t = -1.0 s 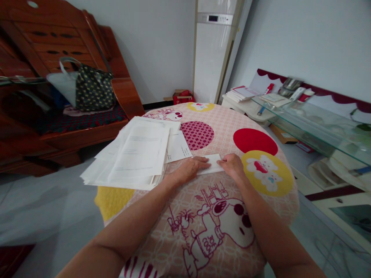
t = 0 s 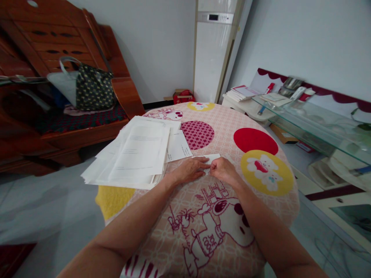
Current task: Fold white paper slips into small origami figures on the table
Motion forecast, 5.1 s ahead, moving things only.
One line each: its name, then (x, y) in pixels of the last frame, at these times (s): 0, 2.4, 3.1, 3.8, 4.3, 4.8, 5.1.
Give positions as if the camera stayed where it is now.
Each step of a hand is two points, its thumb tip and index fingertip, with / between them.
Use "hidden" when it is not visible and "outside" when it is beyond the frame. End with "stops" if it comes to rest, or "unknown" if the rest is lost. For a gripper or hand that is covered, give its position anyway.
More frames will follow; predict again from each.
folded white paper slip: (210, 160) (208, 159) (202, 166) (204, 168) stops
left hand: (202, 173)/(212, 170) (202, 167)/(203, 168) (200, 178)/(202, 179) (198, 170)/(194, 175) (193, 169)/(194, 166) (192, 170)/(193, 160) (192, 170)/(193, 160)
right hand: (213, 172)/(211, 173) (211, 168)/(210, 171) (210, 175)/(206, 177) (212, 171)/(212, 174) (212, 170)/(213, 159) (212, 170)/(209, 170) (212, 170)/(209, 169)

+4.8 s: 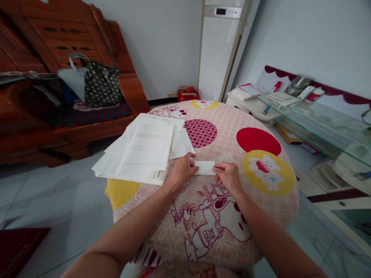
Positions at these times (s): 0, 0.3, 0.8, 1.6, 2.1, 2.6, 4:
left hand: (194, 167)/(195, 158) (194, 167)/(195, 157) (194, 167)/(195, 158) (198, 171)/(212, 169) (203, 169)/(213, 170) (205, 172)/(212, 169) (192, 173)/(208, 167)
right hand: (214, 168)/(211, 168) (214, 168)/(210, 167) (214, 167)/(211, 166) (214, 167)/(212, 163) (212, 168)/(211, 163) (211, 172)/(211, 164) (212, 173)/(213, 158)

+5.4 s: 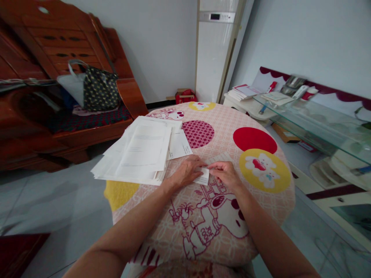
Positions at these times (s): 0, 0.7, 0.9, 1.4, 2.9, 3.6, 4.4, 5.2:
folded white paper slip: (203, 176) (212, 168) (212, 167) (210, 171) stops
left hand: (201, 172)/(206, 167) (205, 169)/(207, 173) (203, 169)/(206, 174) (201, 178)/(207, 180) (203, 173)/(203, 175) (203, 170)/(202, 170) stops
right hand: (210, 172)/(207, 170) (216, 160)/(217, 165) (218, 162)/(218, 163) (221, 174)/(216, 171) (213, 184)/(211, 184) stops

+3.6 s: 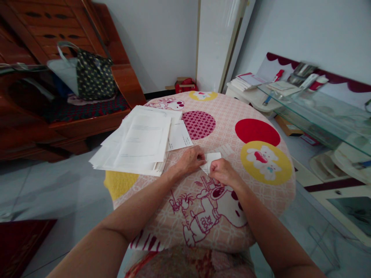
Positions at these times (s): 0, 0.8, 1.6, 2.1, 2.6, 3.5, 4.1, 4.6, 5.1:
left hand: (203, 161)/(202, 162) (201, 161)/(201, 162) (201, 161)/(201, 162) (201, 161)/(201, 162) (202, 161)/(201, 162) (202, 161)/(201, 162) (196, 164)/(203, 157) (197, 165)/(205, 167) (203, 173)/(208, 174)
right hand: (213, 176)/(212, 176) (213, 177)/(212, 176) (213, 176)/(211, 176) (206, 170)/(207, 170) (208, 173)/(207, 175) (209, 174)/(206, 171) (208, 174)/(205, 172) (208, 175)/(207, 173) (214, 174)/(210, 175)

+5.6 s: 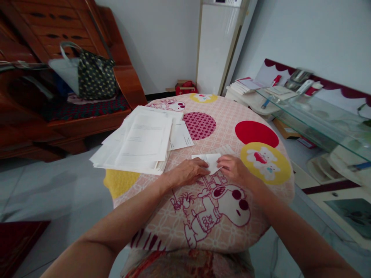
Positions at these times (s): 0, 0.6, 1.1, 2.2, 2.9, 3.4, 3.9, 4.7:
right hand: (221, 167)/(217, 170) (209, 161)/(208, 164) (208, 160)/(210, 164) (209, 158)/(209, 162) (214, 166)/(212, 163) (223, 157)/(219, 157) (217, 176)/(219, 183) (212, 158)/(209, 157)

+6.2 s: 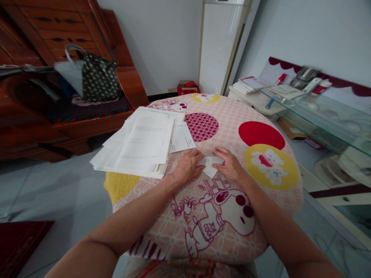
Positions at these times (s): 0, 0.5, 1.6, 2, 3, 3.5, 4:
left hand: (203, 165)/(204, 161) (202, 165)/(203, 158) (201, 165)/(204, 160) (201, 165)/(205, 159) (210, 156)/(209, 161) (211, 161)/(206, 166) (209, 161)/(207, 156)
right hand: (213, 164)/(210, 153) (212, 165)/(210, 153) (212, 165)/(210, 152) (213, 166)/(212, 156) (213, 167)/(212, 166) (211, 174)/(211, 173) (211, 172)/(213, 172)

